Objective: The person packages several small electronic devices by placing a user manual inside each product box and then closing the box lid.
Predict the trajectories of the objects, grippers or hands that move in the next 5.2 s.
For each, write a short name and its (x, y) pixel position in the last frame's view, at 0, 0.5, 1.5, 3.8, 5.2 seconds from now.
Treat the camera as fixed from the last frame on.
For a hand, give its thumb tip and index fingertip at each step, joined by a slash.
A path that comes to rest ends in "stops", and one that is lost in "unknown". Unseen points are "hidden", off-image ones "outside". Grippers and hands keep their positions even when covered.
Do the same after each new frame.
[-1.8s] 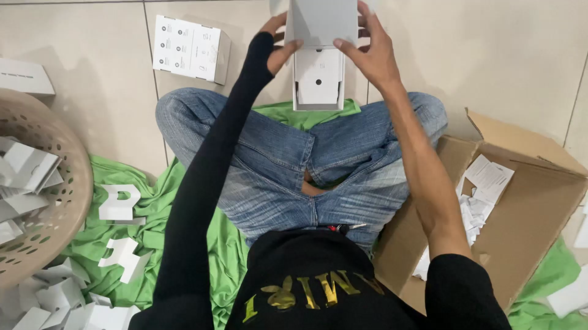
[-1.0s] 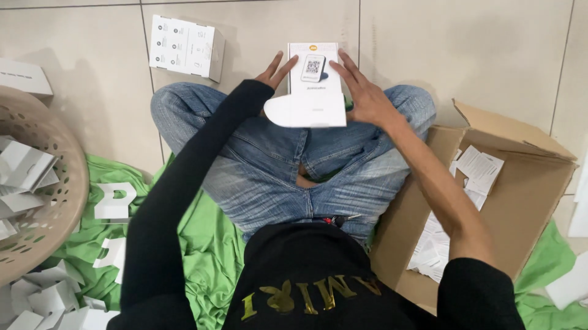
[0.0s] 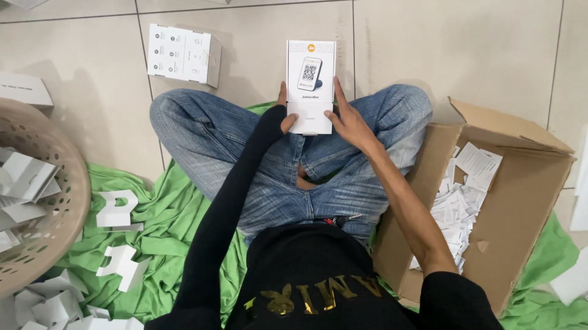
white product box: (311, 84) (310, 86) (321, 78) hidden hidden
left hand: (294, 116)/(277, 81) (295, 120)/(276, 87) (309, 84)/(294, 75) outside (310, 91)/(272, 73)
right hand: (326, 112)/(338, 76) (322, 120)/(335, 81) (341, 80)/(348, 69) (87, 127)/(85, 119) (358, 90)/(346, 74)

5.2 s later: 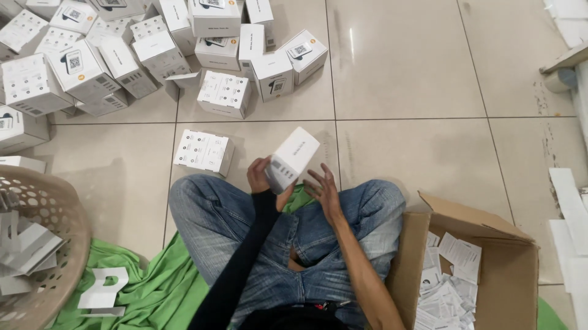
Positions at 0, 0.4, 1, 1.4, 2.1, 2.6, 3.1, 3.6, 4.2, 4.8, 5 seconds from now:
white product box: (293, 159) (301, 175) (303, 164) (313, 173) (300, 175) (289, 158) stops
bunch of user manuals: hidden hidden hidden hidden hidden hidden hidden (439, 255) (487, 250) (465, 243) (459, 278)
left hand: (287, 173)/(258, 157) (278, 193)/(292, 174) (293, 169)/(273, 158) (278, 161)/(282, 159) (279, 187)/(267, 167) (416, 216)/(437, 204) (429, 252)/(464, 236) (440, 247)/(443, 240) (484, 247)/(488, 244) (473, 230)/(468, 233) (466, 265)/(462, 267)
right hand: (330, 176)/(323, 164) (329, 179)/(315, 175) (297, 192)/(313, 189) (307, 189)/(312, 182) (319, 187)/(319, 162) (475, 293)/(488, 284) (461, 265)/(471, 252) (458, 274)/(488, 267) (423, 261)/(432, 257) (476, 310)/(479, 303) (477, 311)/(484, 307)

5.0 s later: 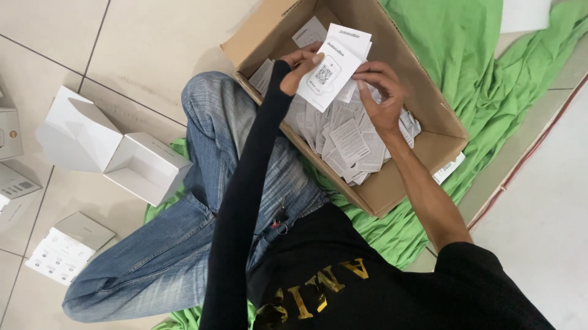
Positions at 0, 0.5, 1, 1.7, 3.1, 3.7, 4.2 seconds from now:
bunch of user manuals: (329, 72) (322, 71) (262, 84) (214, 163) (168, 192) stops
white cardboard insert with notch: outside outside outside outside outside outside (184, 313)
left hand: (316, 58)/(320, 60) (315, 57)/(316, 62) (273, 91)/(274, 80) (209, 167)/(203, 156) outside outside outside/(153, 318)
right hand: (358, 83)/(356, 75) (337, 93)/(349, 68) (343, 69)/(342, 50) (277, 127)/(267, 114) outside outside (170, 306)/(143, 293)

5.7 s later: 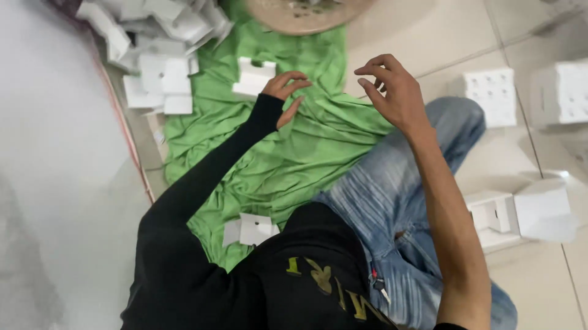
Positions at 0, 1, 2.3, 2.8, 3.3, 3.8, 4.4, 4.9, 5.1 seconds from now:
white cardboard insert with round hole: hidden (192, 83) outside outside outside outside hidden hidden hidden
left hand: (300, 99)/(308, 83) (203, 98)/(196, 85) (507, 205)/(537, 192) (487, 204)/(524, 195) (535, 194)/(541, 178) (495, 197)/(523, 185) (483, 172)/(535, 168) (444, 211)/(456, 181) (442, 210)/(452, 183)
right hand: (362, 82)/(358, 73) (292, 113)/(284, 87) (508, 250)/(550, 234) (503, 242)/(539, 228) (558, 221)/(566, 221) (513, 227)/(551, 223) (523, 240)/(558, 222) (476, 230)/(511, 235) (471, 234)/(504, 238)

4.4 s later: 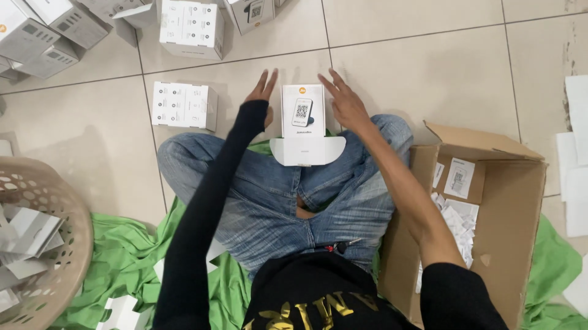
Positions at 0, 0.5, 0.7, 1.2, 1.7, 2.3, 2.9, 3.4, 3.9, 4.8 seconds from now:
white product box: (304, 119) (305, 118) (307, 118) (305, 121) (312, 109) outside hidden hidden hidden hidden
white product box: (185, 105) (185, 105) (185, 105) (185, 105) (185, 105) (185, 105) (185, 105) (185, 105) (204, 90) (300, 126)
left hand: (267, 109)/(272, 69) (299, 149)/(278, 125) (300, 148)/(280, 127) (295, 147)/(279, 125) (300, 113)/(286, 89) outside (305, 255)/(335, 219) (292, 127)/(300, 111) (204, 107)/(199, 109) (278, 122)/(288, 119)
right hand: (334, 101)/(320, 73) (318, 135)/(331, 105) (320, 139)/(333, 110) (321, 150)/(330, 115) (325, 108)/(334, 88) outside (284, 111)/(274, 111) (255, 109)/(242, 102) (224, 96)/(235, 78) (298, 160)/(287, 126)

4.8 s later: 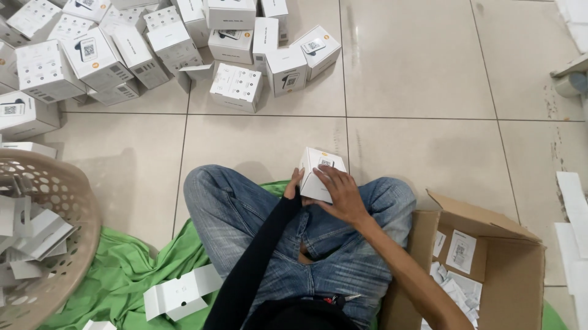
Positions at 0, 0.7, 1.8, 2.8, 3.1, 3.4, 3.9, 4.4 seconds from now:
white product box: (322, 174) (330, 174) (320, 154) (327, 142) stops
user manual with QR code: (460, 251) (460, 251) (460, 251) (454, 245) (452, 244) (471, 240) (465, 223) (461, 236)
leaflet with round Jio logo: hidden hidden hidden (416, 265) (416, 265) (416, 265) (421, 261) (482, 270)
left hand: (300, 167)/(308, 168) (321, 188)/(311, 154) (306, 179)/(300, 156) (435, 224)/(459, 218) (474, 250)/(498, 230) (480, 256)/(482, 245) (483, 241)/(479, 235) (476, 251)/(476, 246)
right hand: (318, 203)/(315, 170) (338, 187)/(330, 179) (340, 95)/(342, 81) (449, 253)/(485, 253) (452, 258)/(460, 257) (491, 263)/(503, 257) (445, 271)/(450, 267) (513, 293)/(508, 285)

